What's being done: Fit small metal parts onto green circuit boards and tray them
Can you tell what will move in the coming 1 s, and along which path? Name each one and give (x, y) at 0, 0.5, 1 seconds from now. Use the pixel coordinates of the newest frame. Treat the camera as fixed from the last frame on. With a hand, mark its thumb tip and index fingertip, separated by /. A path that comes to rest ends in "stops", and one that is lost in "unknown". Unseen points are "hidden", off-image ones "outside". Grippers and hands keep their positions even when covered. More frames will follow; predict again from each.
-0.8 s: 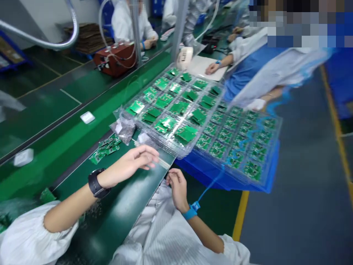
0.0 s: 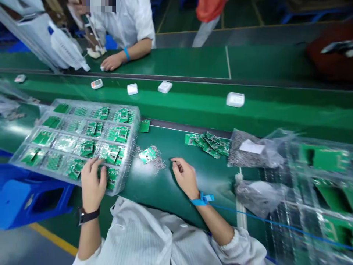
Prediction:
left hand: (103, 166)/(104, 159) (142, 161)/(149, 156) (148, 158)/(158, 144)
right hand: (173, 163)/(169, 161) (162, 157)/(160, 156) (161, 162)/(159, 161)

